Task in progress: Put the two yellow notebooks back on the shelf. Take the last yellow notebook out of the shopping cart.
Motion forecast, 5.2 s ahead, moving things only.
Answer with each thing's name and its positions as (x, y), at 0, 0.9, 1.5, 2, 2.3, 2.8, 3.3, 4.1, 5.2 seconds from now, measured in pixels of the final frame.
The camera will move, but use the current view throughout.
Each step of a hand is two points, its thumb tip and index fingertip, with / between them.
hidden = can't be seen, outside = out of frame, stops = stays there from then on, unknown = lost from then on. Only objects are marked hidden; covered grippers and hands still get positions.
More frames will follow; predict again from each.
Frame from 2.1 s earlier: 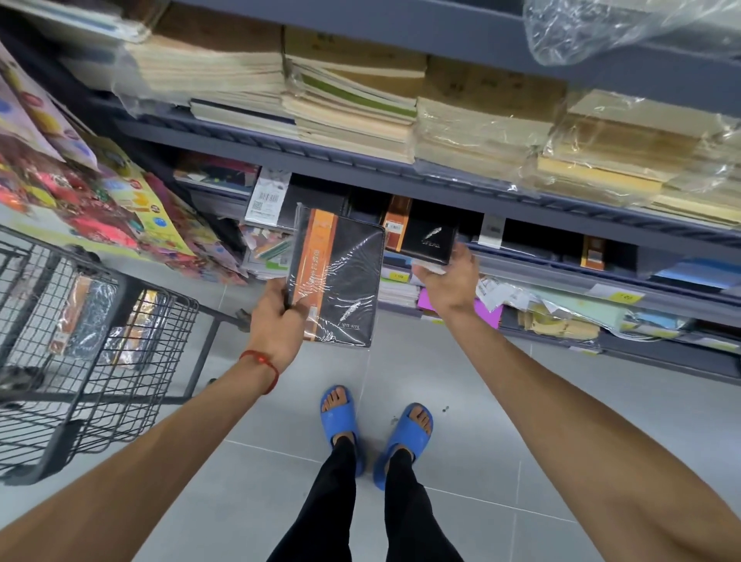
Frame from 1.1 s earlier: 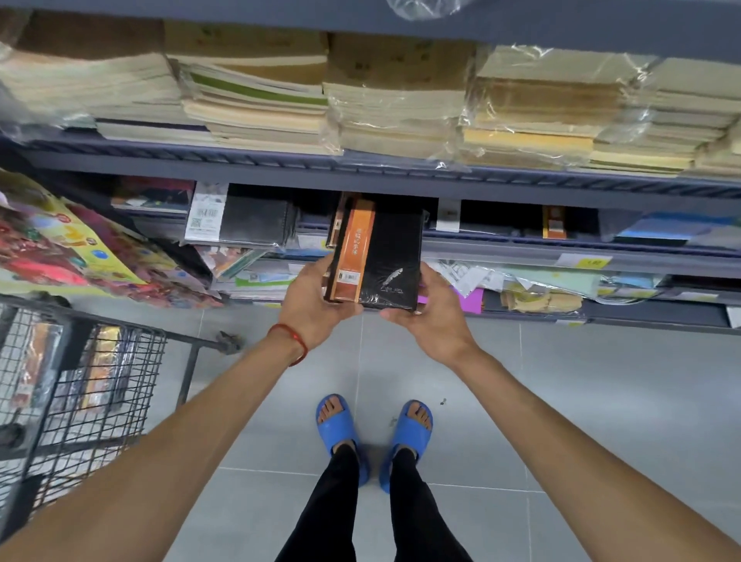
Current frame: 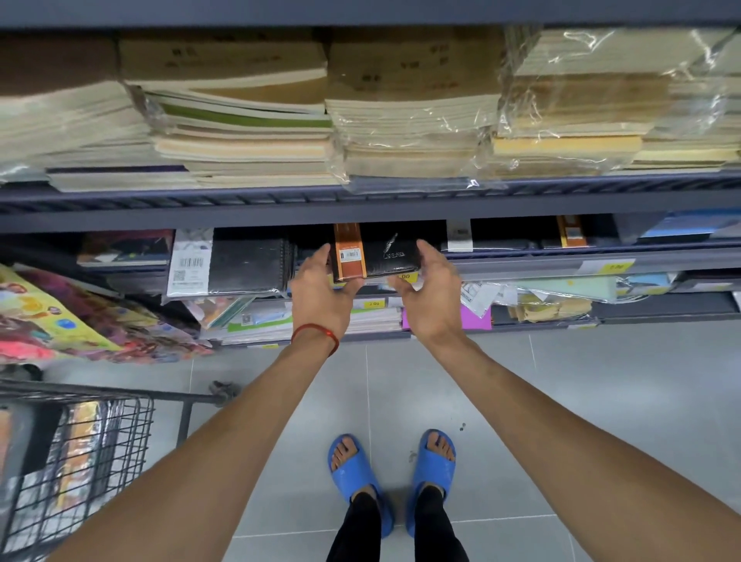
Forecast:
black notebook with orange band: (7, 457) (7, 457) (7, 457) (7, 457) (7, 457) (7, 457) (7, 457) outside outside
left hand: (359, 282)/(341, 251) outside/(265, 522) outside outside outside outside outside outside outside
right hand: (393, 280)/(420, 241) (367, 516)/(373, 463) outside outside outside outside outside outside outside

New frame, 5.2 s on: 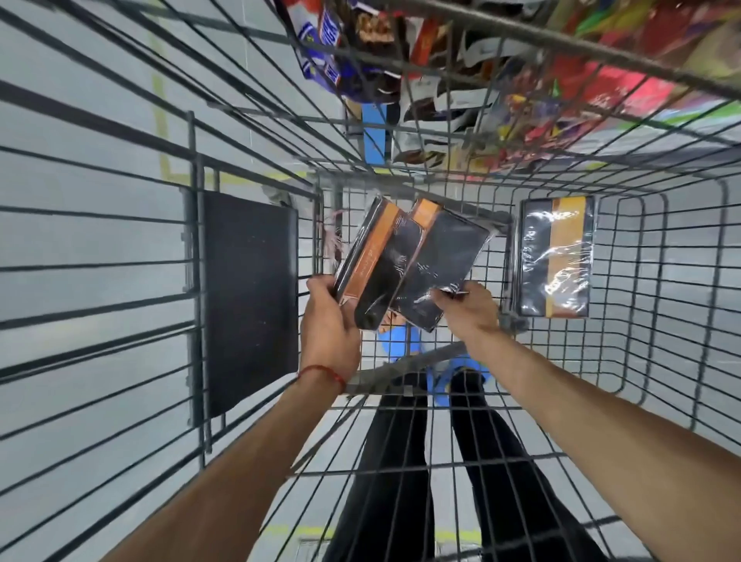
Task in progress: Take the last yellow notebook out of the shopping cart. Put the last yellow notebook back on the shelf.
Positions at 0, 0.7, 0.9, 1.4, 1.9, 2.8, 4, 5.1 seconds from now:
black notebook with orange band: (375, 264) (503, 296) (735, 388) outside outside outside outside outside
black notebook with orange band: (442, 264) (627, 305) outside outside outside outside outside hidden
left hand: (346, 301)/(337, 285) (448, 336)/(433, 297) (603, 414)/(614, 392) outside outside outside outside outside
right hand: (433, 290)/(445, 291) (667, 332)/(661, 351) outside outside outside outside outside outside

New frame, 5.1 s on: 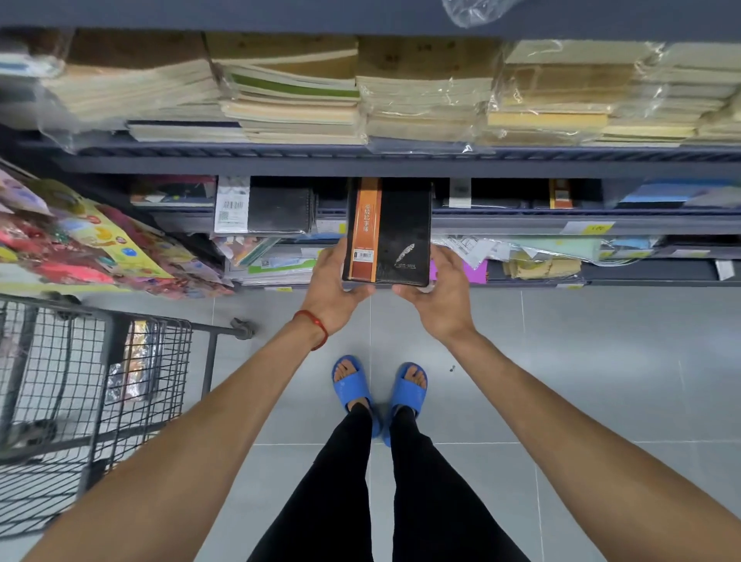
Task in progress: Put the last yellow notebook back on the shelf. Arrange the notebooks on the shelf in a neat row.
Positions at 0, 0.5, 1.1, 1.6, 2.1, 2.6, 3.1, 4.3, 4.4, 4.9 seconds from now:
black notebook with orange band: (389, 232) (384, 217) (385, 203) (385, 194) stops
left hand: (372, 289)/(359, 237) (367, 255)/(350, 216) (367, 225)/(347, 192) (350, 272)/(332, 234) (318, 420)/(294, 390) outside/(113, 556) outside outside/(15, 396) (27, 412)/(40, 389) (126, 379)/(109, 370)
right hand: (393, 288)/(412, 246) (393, 260)/(411, 222) (390, 228)/(424, 196) (397, 268)/(406, 251) (386, 402)/(386, 368) outside/(183, 546) outside (35, 417)/(49, 400) (49, 411)/(62, 397) (95, 401)/(108, 387)

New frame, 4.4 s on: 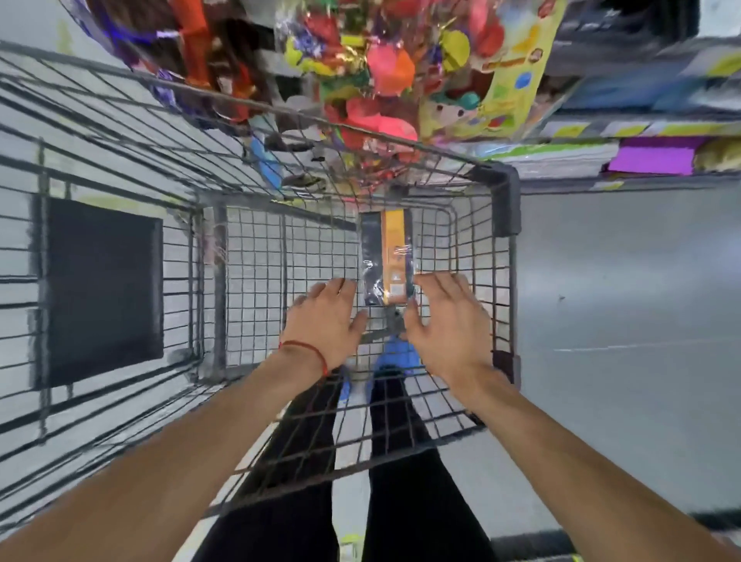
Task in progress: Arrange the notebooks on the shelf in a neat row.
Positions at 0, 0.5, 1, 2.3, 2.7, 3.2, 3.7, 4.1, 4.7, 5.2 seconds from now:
black notebook with yellow band: (387, 256) (386, 256) (337, 260) (332, 291) (435, 312) outside outside outside outside outside
black notebook with yellow band: hidden hidden (388, 254) (432, 306) (563, 350) outside outside outside outside outside
left hand: (365, 308)/(353, 285) (395, 279)/(363, 271) (332, 285)/(313, 274) (311, 311)/(302, 299) (399, 336)/(394, 316) (705, 432)/(704, 421) outside outside outside outside
right hand: (415, 302)/(418, 286) (414, 297)/(414, 283) (395, 291)/(406, 270) (440, 340)/(453, 323) (558, 383)/(564, 377) outside outside outside outside outside

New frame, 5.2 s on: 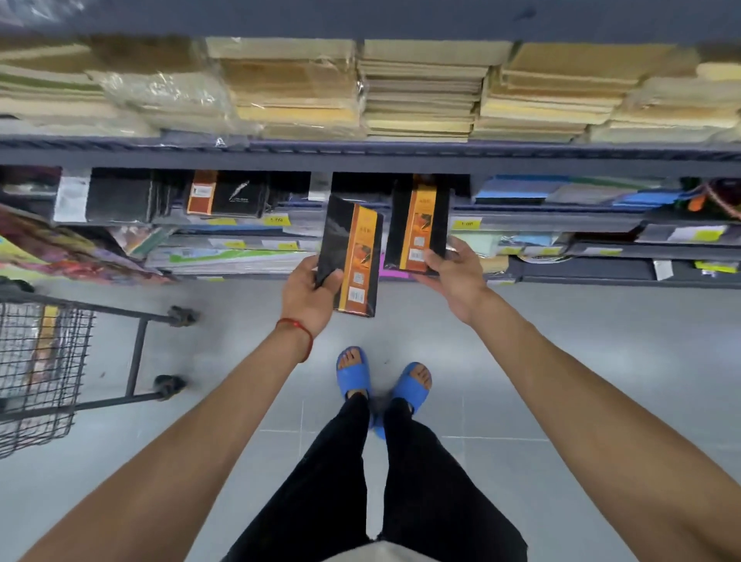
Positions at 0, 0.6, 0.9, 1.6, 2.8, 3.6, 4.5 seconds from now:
black notebook with yellow band: (350, 256) (346, 237) (360, 237) (419, 224) (420, 195) (417, 184) (417, 184)
black notebook with yellow band: (418, 226) (419, 204) (421, 201) hidden hidden hidden hidden
left hand: (338, 273)/(338, 263) (331, 253)/(330, 242) (348, 249)/(348, 240) (416, 269)/(412, 239) (405, 213)/(398, 192) (359, 281)/(356, 256) outside/(17, 545)
right hand: (422, 259)/(434, 243) (416, 232)/(434, 212) (419, 227)/(439, 207) (415, 278)/(430, 240) (438, 215)/(453, 191) (409, 285)/(418, 265) (103, 528)/(118, 485)

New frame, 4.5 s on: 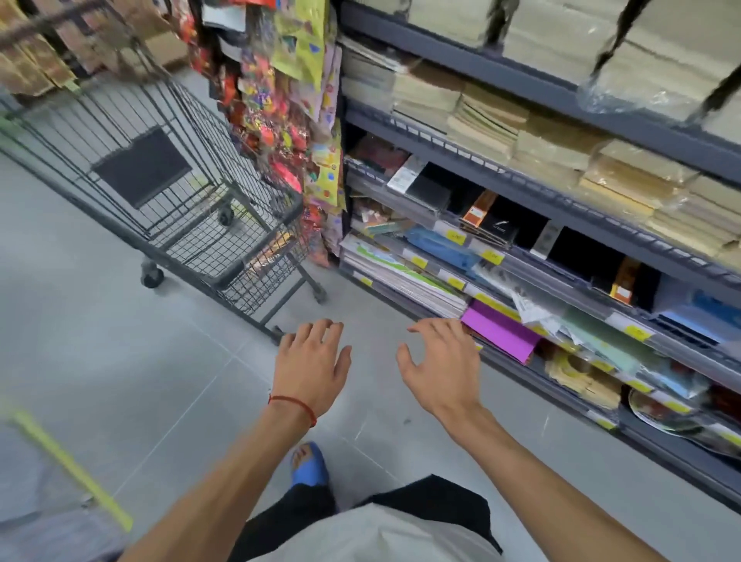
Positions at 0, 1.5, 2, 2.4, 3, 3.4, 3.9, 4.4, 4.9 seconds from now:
black notebook with yellow band: (269, 250) (269, 250) (270, 250) (272, 256) (236, 220) (213, 192) (245, 226) (354, 294) (495, 324)
left hand: (345, 346)/(336, 331) (200, 199)/(205, 195) (209, 224)/(216, 222) (213, 236)/(218, 234) (200, 199)/(211, 199) (184, 181)/(196, 174) (212, 221)/(228, 202) (300, 308)/(345, 264) (454, 334)/(497, 288)
right hand: (406, 347)/(413, 332) (228, 209)/(239, 209) (247, 250)/(273, 255) (250, 260)/(271, 263) (216, 225)/(227, 221) (181, 198)/(203, 194) (218, 241)/(229, 227) (325, 318)/(348, 310) (471, 347)/(501, 340)

